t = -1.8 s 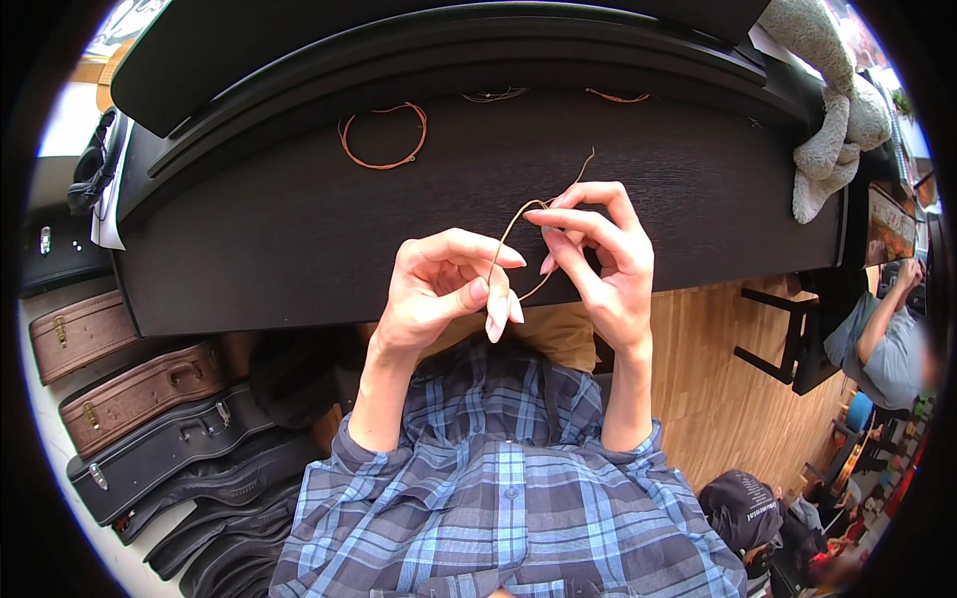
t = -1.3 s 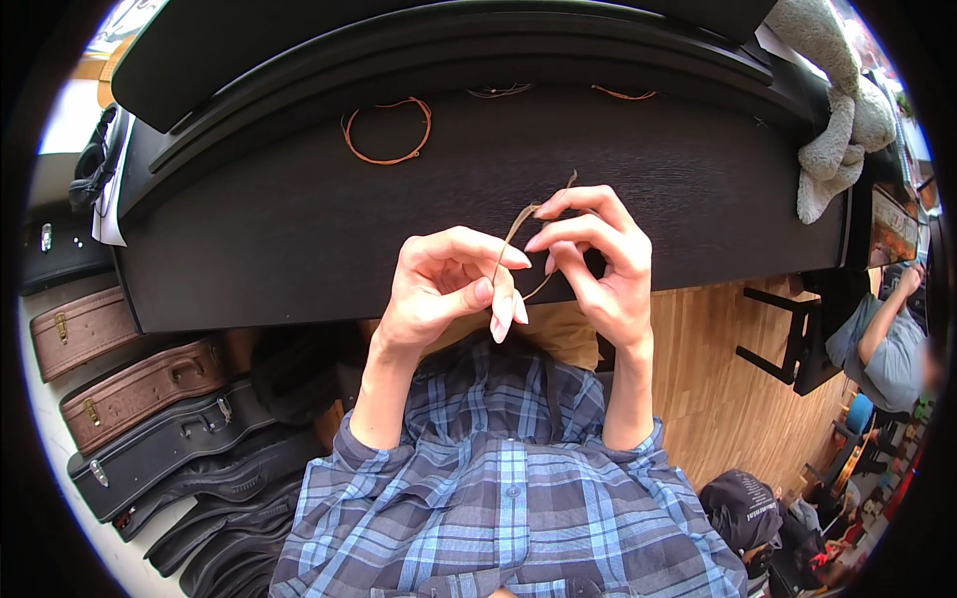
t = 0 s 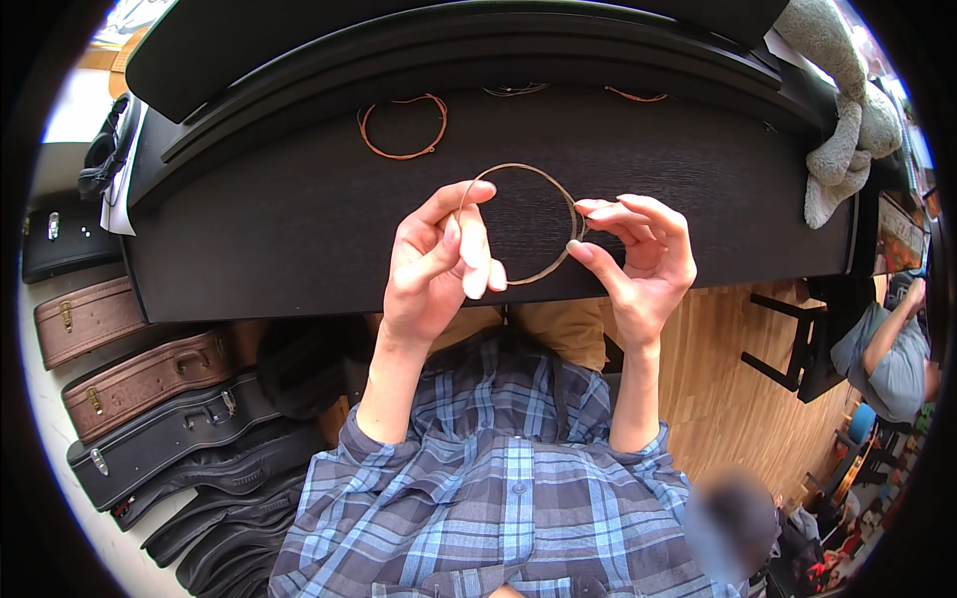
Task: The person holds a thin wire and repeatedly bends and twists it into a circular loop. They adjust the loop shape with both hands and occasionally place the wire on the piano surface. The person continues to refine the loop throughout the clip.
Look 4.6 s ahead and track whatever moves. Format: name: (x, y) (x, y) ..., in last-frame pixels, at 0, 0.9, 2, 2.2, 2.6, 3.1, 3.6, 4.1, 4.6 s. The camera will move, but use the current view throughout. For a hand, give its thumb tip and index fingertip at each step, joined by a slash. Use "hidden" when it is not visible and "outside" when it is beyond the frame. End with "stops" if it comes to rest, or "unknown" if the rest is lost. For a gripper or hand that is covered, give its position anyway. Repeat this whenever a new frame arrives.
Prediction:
bronze guitar string with green ball end: (516, 164) (534, 143) (544, 158) (548, 155) (548, 155) (548, 157) (549, 165) (566, 195) (578, 243)
left hand: (444, 225)/(486, 178) (486, 227)/(508, 191) (495, 238)/(508, 211) (496, 228)/(509, 202) (493, 227)/(508, 205) (492, 231)/(513, 208) (494, 234)/(516, 210) (514, 248)/(529, 224) (540, 286)/(553, 262)
right hand: (570, 245)/(613, 196) (599, 226)/(622, 196) (597, 242)/(628, 204) (611, 240)/(638, 208) (625, 241)/(628, 215) (618, 248)/(627, 215) (637, 258)/(621, 231) (608, 277)/(628, 260) (600, 222)/(636, 204)

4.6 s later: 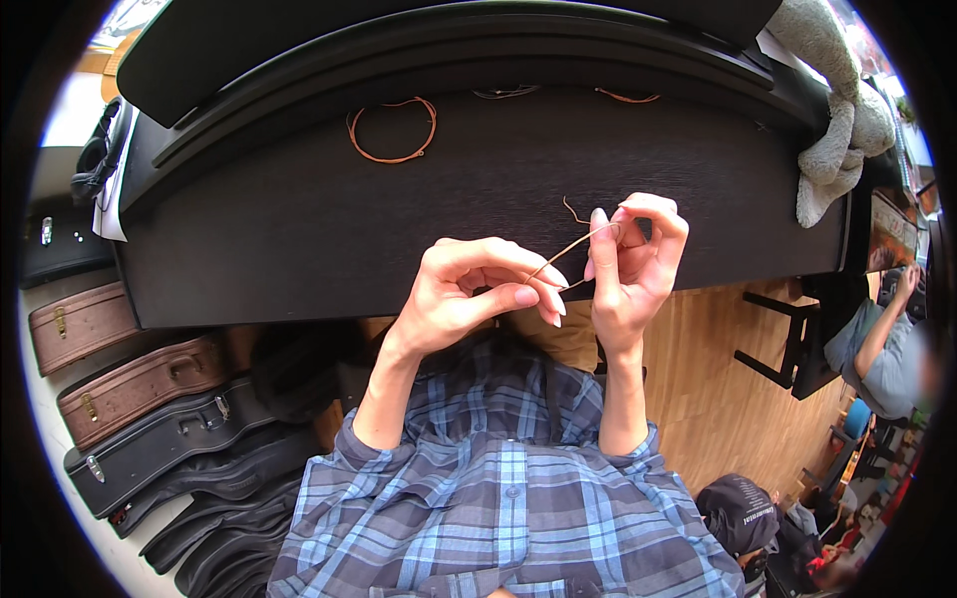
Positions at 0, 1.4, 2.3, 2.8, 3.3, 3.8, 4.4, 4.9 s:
bronze guitar string with green ball end: (570, 247) (573, 245) (571, 245) (567, 231) (548, 198) (531, 176) (520, 167) (522, 166)
left hand: (531, 290)/(544, 266) (528, 259)/(550, 243) (530, 261)/(551, 245) (521, 260)/(545, 231) (487, 238)/(501, 198) (463, 230)/(482, 185) (445, 227)/(468, 180) (448, 225)/(468, 177)
right hand: (592, 225)/(628, 207) (602, 233)/(589, 257) (592, 243)/(584, 247) (613, 227)/(598, 234) (667, 220)/(643, 228) (652, 210)/(632, 184) (580, 259)/(588, 188) (570, 278)/(597, 194)

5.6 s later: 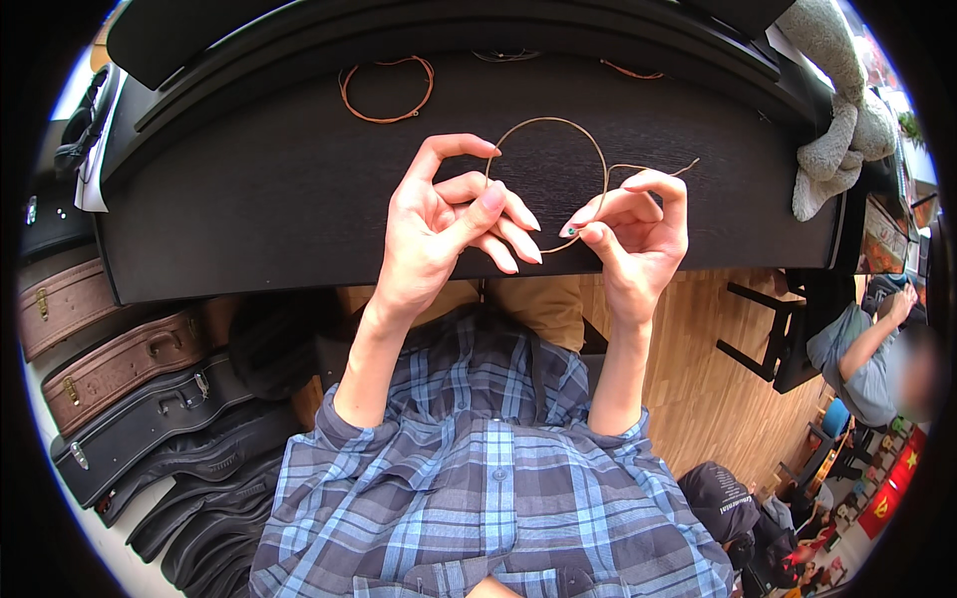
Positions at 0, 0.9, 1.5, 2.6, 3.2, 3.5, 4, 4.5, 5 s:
bronze guitar string with green ball end: (547, 118) (532, 105) (536, 103) (541, 115) (549, 145) (533, 115) (535, 109) (353, 151) (267, 134)
right hand: (574, 225)/(628, 183) (566, 210)/(566, 179) (560, 196)/(564, 176) (622, 195)/(621, 185) (590, 238)/(615, 188) (577, 207)/(567, 183) (567, 181)/(558, 162) (449, 195)/(435, 172) (354, 177)/(335, 154)

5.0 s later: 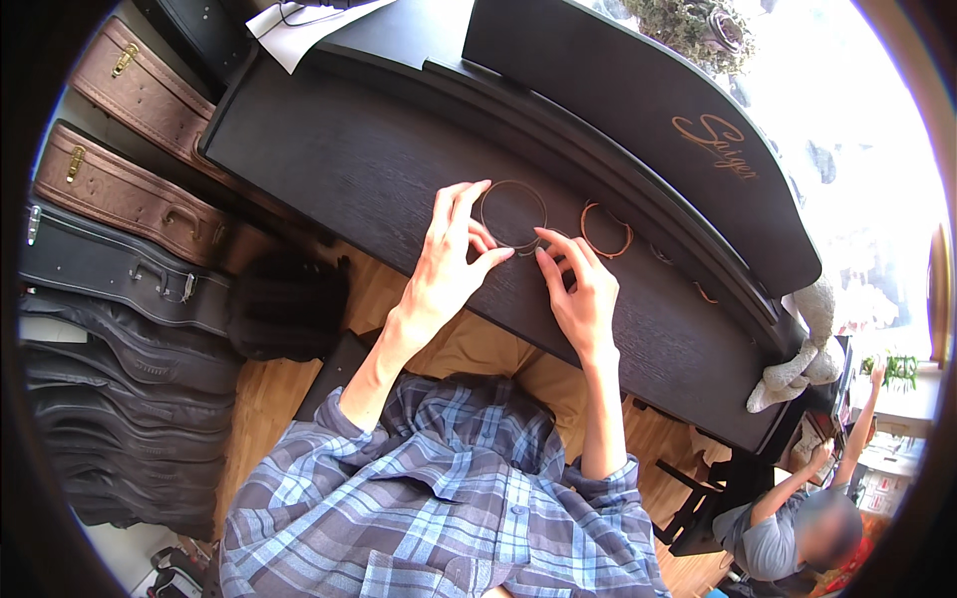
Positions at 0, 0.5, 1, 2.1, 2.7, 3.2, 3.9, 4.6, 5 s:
bronze guitar string with green ball end: (514, 182) (549, 194) stops
thin silver guitar string: hidden hidden hidden (783, 343) (746, 345) (718, 364) (694, 396) (700, 376) (645, 304)
left hand: (507, 253)/(490, 191) (519, 259)/(508, 188) (486, 213)/(492, 169) (716, 368)/(720, 357) (734, 358)/(729, 359) (706, 372)/(696, 383) (585, 365)/(579, 373) (561, 241)/(546, 248) (602, 307)/(598, 314)
right hand: (543, 257)/(543, 234) (535, 273)/(532, 253) (523, 268)/(521, 244) (773, 357)/(783, 364) (698, 383)/(694, 386) (749, 384)/(736, 361) (784, 410)/(773, 411) (775, 439)/(763, 429) (689, 351)/(680, 339)

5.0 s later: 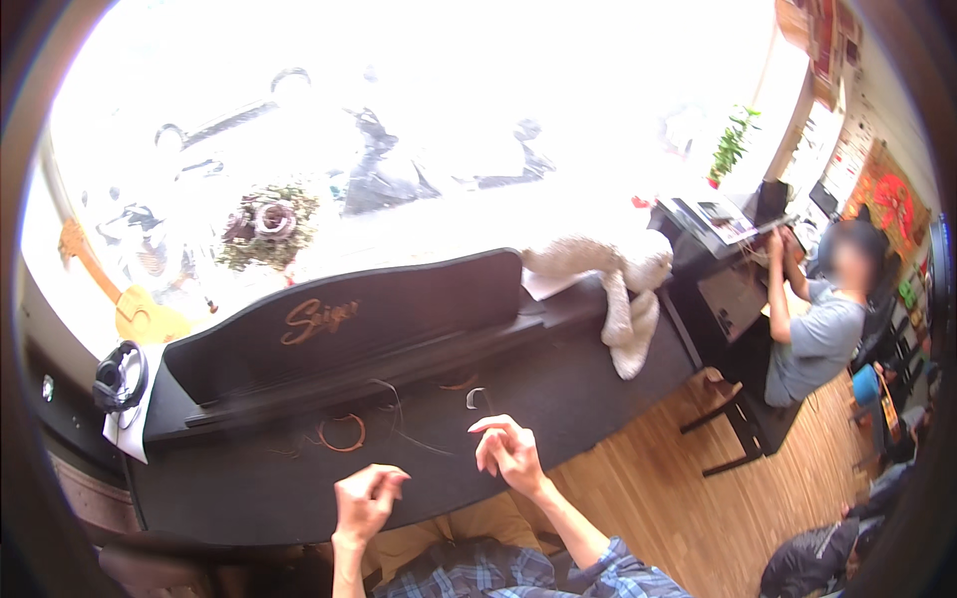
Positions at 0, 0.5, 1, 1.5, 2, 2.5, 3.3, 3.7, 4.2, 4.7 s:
thin silver guitar string: (419, 443) (423, 459) (413, 482) (416, 483) (395, 471) (436, 474) (450, 443) (474, 449) (485, 474) (443, 400)
left hand: (397, 472)/(402, 477) (422, 476)/(410, 487) (401, 489)/(377, 517) (420, 504)/(397, 535) (384, 500)/(387, 492) (411, 407)/(418, 406) (425, 494)/(423, 485) (411, 510)/(406, 513) (389, 535)/(376, 536) (361, 433)/(371, 451)
right hand: (486, 435)/(474, 432) (463, 443)/(459, 445) (463, 448)/(462, 442) (488, 419)/(488, 421) (465, 413)/(465, 416) (449, 428)/(446, 423) (515, 394)/(507, 394) (587, 366)/(578, 364) (652, 380)/(645, 378) (588, 400)/(581, 398)

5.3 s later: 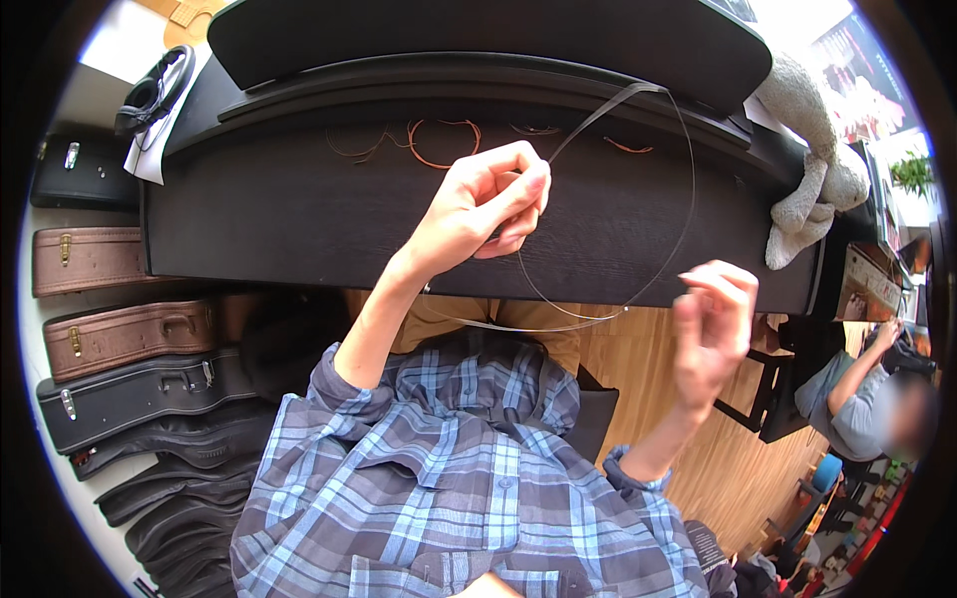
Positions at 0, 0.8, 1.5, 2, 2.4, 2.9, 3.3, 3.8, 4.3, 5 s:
thin silver guitar string: (692, 187) (702, 218) (634, 208) (592, 174) (590, 170) (549, 267) (529, 259) (494, 262) (563, 119) (603, 154)
left hand: (541, 172)/(532, 205) (574, 250)/(573, 228) (549, 194)/(553, 221) (542, 181)/(547, 199) (561, 224)/(561, 219) (560, 224)/(553, 200) (557, 208)/(547, 175) (550, 204)/(536, 166) (542, 197)/(536, 181) (548, 217)/(558, 198)
right hand: (679, 293)/(699, 273) (628, 202)/(629, 219) (593, 311)/(572, 276) (616, 225)/(610, 226) (601, 198)/(598, 200) (597, 194)/(599, 197) (590, 201)/(607, 186) (551, 221)/(568, 205) (559, 206)/(568, 198) (572, 201)/(580, 200)

